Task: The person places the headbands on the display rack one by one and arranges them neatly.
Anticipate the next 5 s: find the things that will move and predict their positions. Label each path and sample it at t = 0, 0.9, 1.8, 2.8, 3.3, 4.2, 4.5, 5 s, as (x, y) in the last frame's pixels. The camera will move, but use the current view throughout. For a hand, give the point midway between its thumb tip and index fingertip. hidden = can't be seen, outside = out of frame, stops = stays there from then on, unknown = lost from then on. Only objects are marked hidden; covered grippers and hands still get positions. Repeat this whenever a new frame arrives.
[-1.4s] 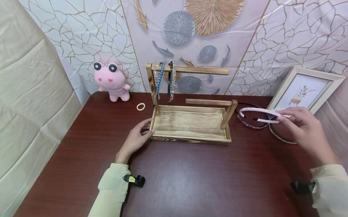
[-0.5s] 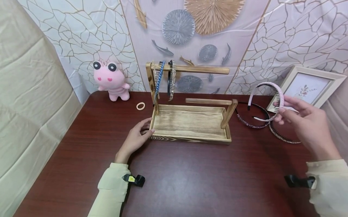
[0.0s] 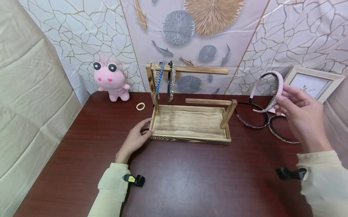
pale pink headband: (272, 92) (234, 71) (186, 78) (183, 80) stops
silver rhinestone headband: (285, 130) (285, 130) (285, 130) (285, 130) (285, 130) (285, 130) (285, 130) (277, 127)
right hand: (279, 92) (238, 71) (191, 80) (192, 82) (230, 84) (276, 124) (280, 130) (280, 133)

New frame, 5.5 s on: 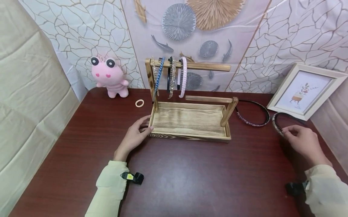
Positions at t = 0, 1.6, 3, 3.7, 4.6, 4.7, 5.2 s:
silver rhinestone headband: (282, 124) (272, 95) (215, 71) (195, 75) stops
right hand: (285, 130) (278, 101) (221, 75) (202, 78) (199, 79) (200, 79) (205, 78)

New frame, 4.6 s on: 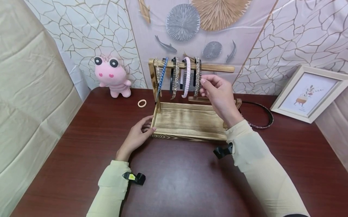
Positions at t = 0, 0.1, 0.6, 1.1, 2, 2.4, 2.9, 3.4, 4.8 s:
purple beaded black headband: (258, 115) (258, 115) (258, 115) (258, 115) (258, 115) (258, 116) (259, 114) (263, 109) (271, 98)
right hand: (203, 80) (203, 80) (209, 79) (250, 85) (273, 119) (271, 122) (272, 121) (275, 115) (273, 95)

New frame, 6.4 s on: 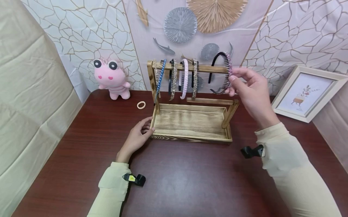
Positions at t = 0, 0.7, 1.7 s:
purple beaded black headband: (222, 72) (209, 76) (210, 78)
right hand: (232, 76) (213, 81) (213, 84)

